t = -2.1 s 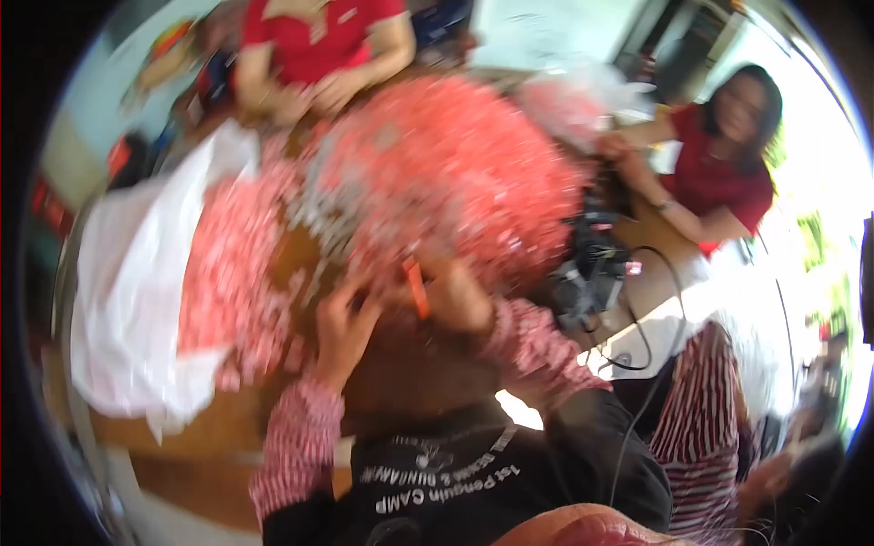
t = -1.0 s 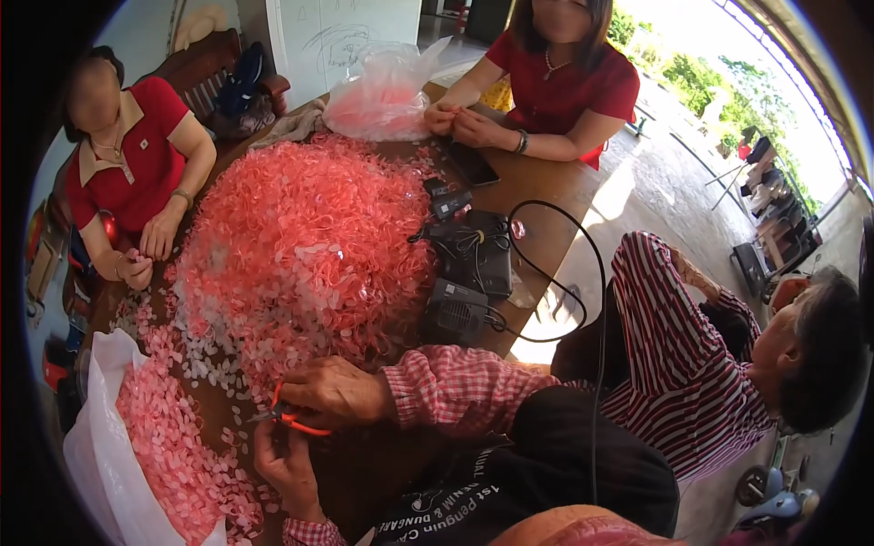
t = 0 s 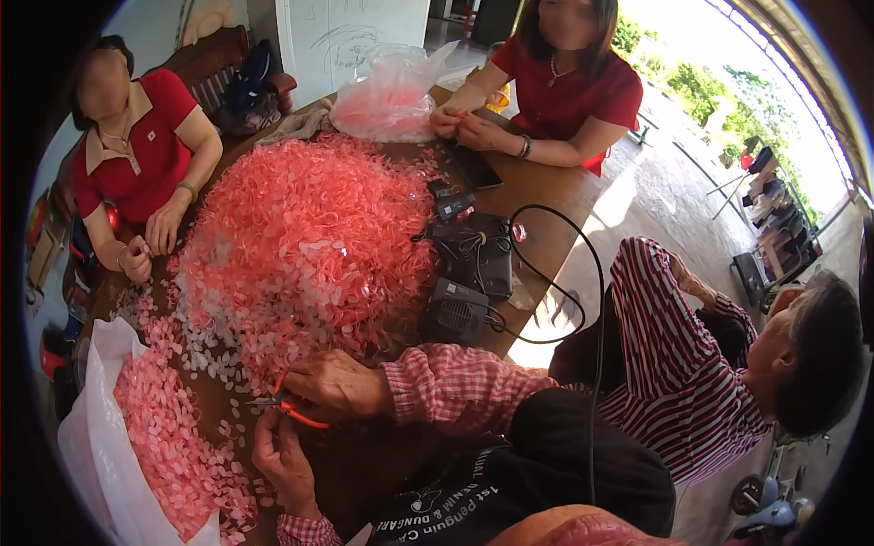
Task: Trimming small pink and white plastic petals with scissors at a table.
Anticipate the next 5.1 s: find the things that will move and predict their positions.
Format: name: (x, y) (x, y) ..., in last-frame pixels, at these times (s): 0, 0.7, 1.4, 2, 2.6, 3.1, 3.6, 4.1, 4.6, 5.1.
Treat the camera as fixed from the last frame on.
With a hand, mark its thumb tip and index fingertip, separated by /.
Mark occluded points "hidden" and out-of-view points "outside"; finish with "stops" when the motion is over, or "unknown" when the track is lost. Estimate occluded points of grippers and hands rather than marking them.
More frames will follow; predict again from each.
orange-handled scissors: (284, 401) (287, 392) (288, 399) (294, 387) (310, 362) (303, 399) (304, 393) (299, 366) (309, 364) (303, 340)
small pink plastic petal piece: hidden hidden hidden hidden (275, 392) (261, 395) (266, 391) (283, 392) (297, 386) (282, 389)
left hand: (283, 417)/(282, 406) (297, 421)/(298, 418) (289, 421)/(288, 411) (284, 416)/(283, 410) (270, 404)/(276, 391) (258, 400)/(261, 393) (269, 396)/(270, 394) (286, 402)/(275, 395) (300, 407)/(291, 400) (287, 399)/(277, 393)
right hand: (298, 410)/(300, 387) (298, 403)/(297, 380) (297, 409)/(303, 385) (289, 410)/(300, 391) (301, 388)/(298, 369) (314, 430)/(299, 380) (306, 412)/(315, 382) (286, 390)/(283, 379) (305, 381)/(304, 369) (296, 366)/(293, 367)

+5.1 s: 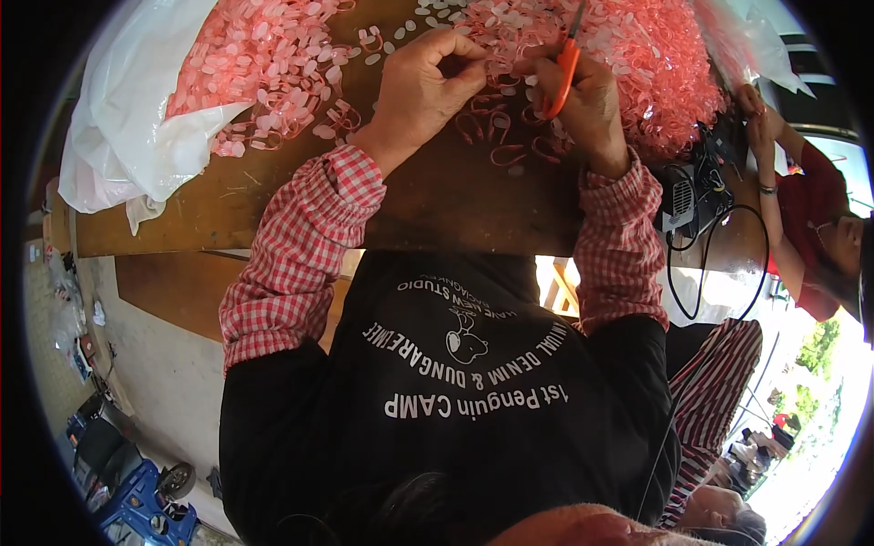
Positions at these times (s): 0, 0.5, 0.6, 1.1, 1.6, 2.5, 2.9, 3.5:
orange-handled scissors: (567, 57) (492, 108) (462, 136) (524, 64) (527, 58) (502, 82) (502, 85) hidden
small pink plastic petal piece: hidden hidden hidden hidden (494, 49) (470, 41) (467, 40) hidden
left hand: (483, 73)/(480, 59) (358, 23)/outside (349, 41)/(338, 23) (337, 104)/(343, 96) (469, 64)/(478, 52) (460, 50)/(471, 30) (464, 49)/(475, 31) (394, 40)/(397, 17)
right hand: (532, 63)/(521, 62) (494, 95)/(509, 76) (463, 140)/(475, 128) (503, 67)/(510, 52) (486, 70)/(478, 68) (475, 122)/(514, 74) (471, 107)/(522, 92) (637, 106)/(627, 109)

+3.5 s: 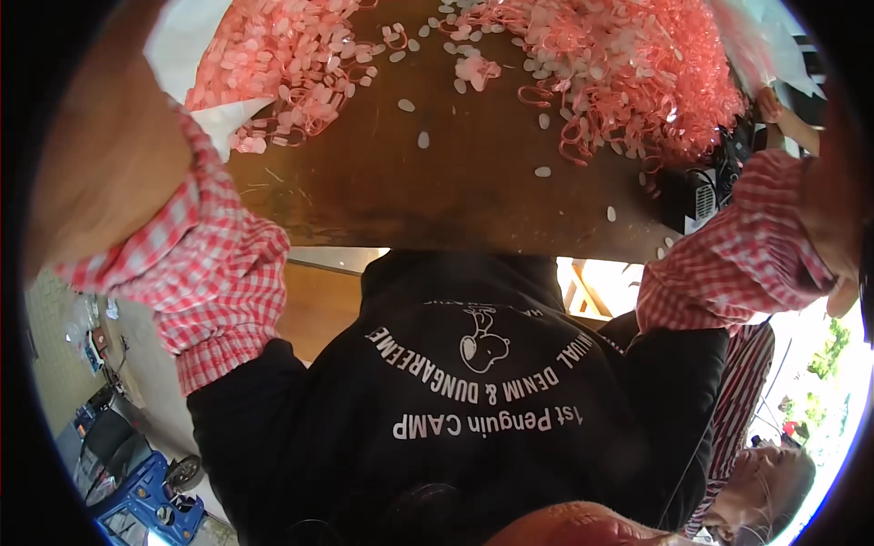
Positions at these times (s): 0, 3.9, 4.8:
orange-handled scissors: hidden (493, 87) (522, 79)
left hand: (408, 34)/(411, 11) (471, 93)/(469, 73) (484, 84)/(504, 45)
right hand: (663, 102)/(652, 105) (493, 91)/(500, 72) (496, 77)/(509, 62)

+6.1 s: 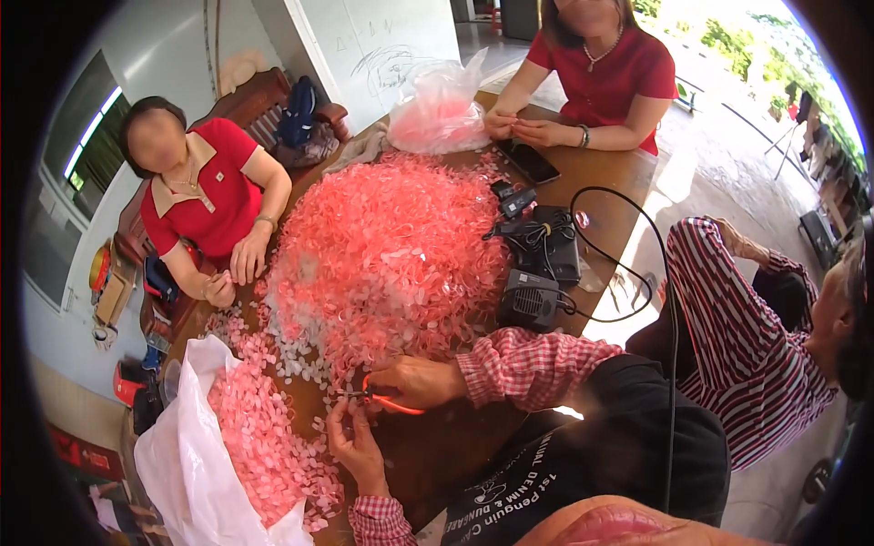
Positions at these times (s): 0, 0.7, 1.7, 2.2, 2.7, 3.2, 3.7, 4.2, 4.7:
orange-handled scissors: (374, 396) (375, 401) (390, 357) (396, 368) (398, 369) (391, 364) (383, 364) (391, 363) (383, 370)
small pink plastic petal piece: hidden hidden hidden hidden hidden hidden hidden (367, 382) (345, 391)
left hand: (356, 407)/(355, 403) (343, 407)/(350, 407) (364, 408)/(361, 395) (381, 412)/(355, 379) (372, 409)/(361, 398) (359, 408)/(355, 395) (348, 401)/(331, 385) (367, 399)/(367, 389) (361, 402)/(356, 396)
right hand: (378, 404)/(378, 390) (380, 409)/(369, 389) (375, 382)/(370, 377) (380, 386)/(370, 378) (379, 387)/(372, 378) (376, 382)/(372, 372) (373, 387)/(355, 374) (378, 379)/(356, 371) (385, 388)/(370, 361)

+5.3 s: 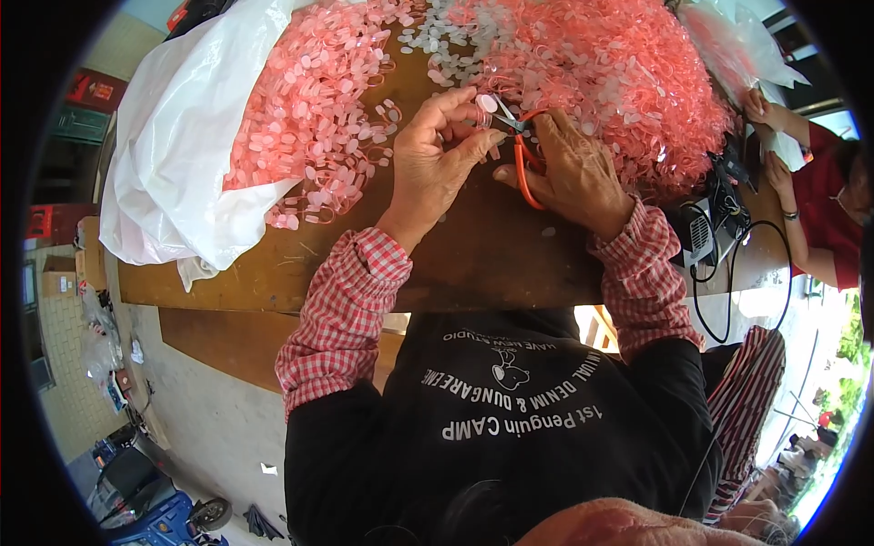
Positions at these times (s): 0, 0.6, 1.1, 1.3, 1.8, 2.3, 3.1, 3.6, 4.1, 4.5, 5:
orange-handled scissors: (523, 143) (520, 149) (521, 147) (518, 149) (553, 125) (535, 124) (536, 126) (524, 136) (524, 136) (523, 138) (523, 143)
small pink plastic petal piece: hidden hidden hidden hidden hidden (509, 124) (498, 126) (485, 125) (507, 129) stops
left hand: (493, 134)/(477, 98) (503, 145)/(488, 110) (502, 147)/(485, 116) (497, 146)/(486, 114) (489, 132)/(491, 109) (493, 135)/(499, 124) (473, 119)/(481, 115) (470, 117)/(483, 113) (482, 120)/(496, 119) stops
right hand: (505, 174)/(538, 131) (499, 173)/(537, 140) (497, 170)/(538, 144) (499, 169)/(539, 152) (520, 138)/(536, 136) (508, 137)/(510, 123) (526, 135)/(545, 120) (507, 165)/(535, 122) (497, 169)/(535, 122) (497, 159)/(539, 122) (502, 158)/(542, 137)

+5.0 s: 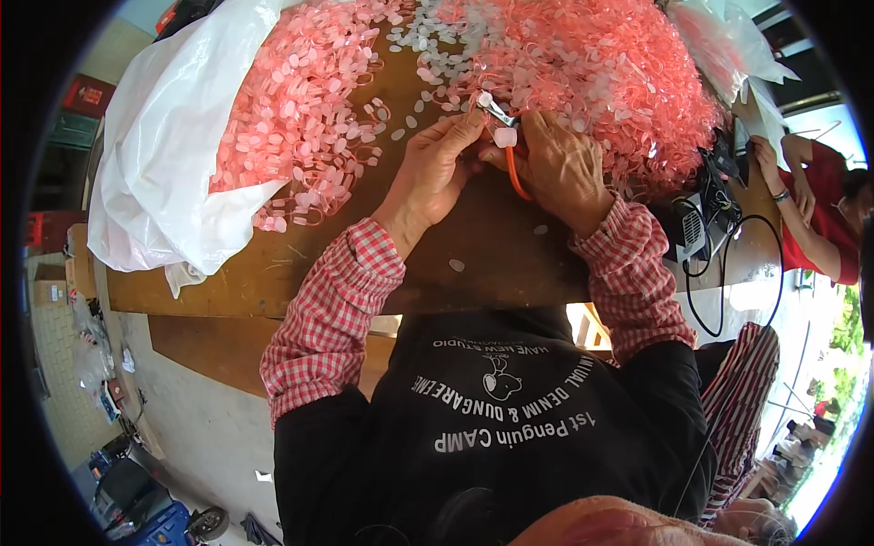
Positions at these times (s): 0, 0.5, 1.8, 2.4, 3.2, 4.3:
orange-handled scissors: (512, 141) (516, 141) (545, 113) (551, 103) (496, 143) (518, 124)
small pink plastic petal piece: (494, 120) (489, 121) (459, 99) hidden hidden hidden
small pink plastic petal piece: hidden hidden hidden hidden (468, 108) (487, 124)
left hand: (471, 114)/(485, 119) (467, 114)/(478, 119) (454, 118)/(452, 112) (507, 177)/(508, 158) (455, 110)/(456, 99) (483, 131)/(486, 117)
right hand: (490, 156)/(531, 135) (501, 147)/(538, 146) (515, 126)/(518, 119) (537, 119)/(562, 112) (479, 181)/(509, 125) (496, 140)/(509, 121)

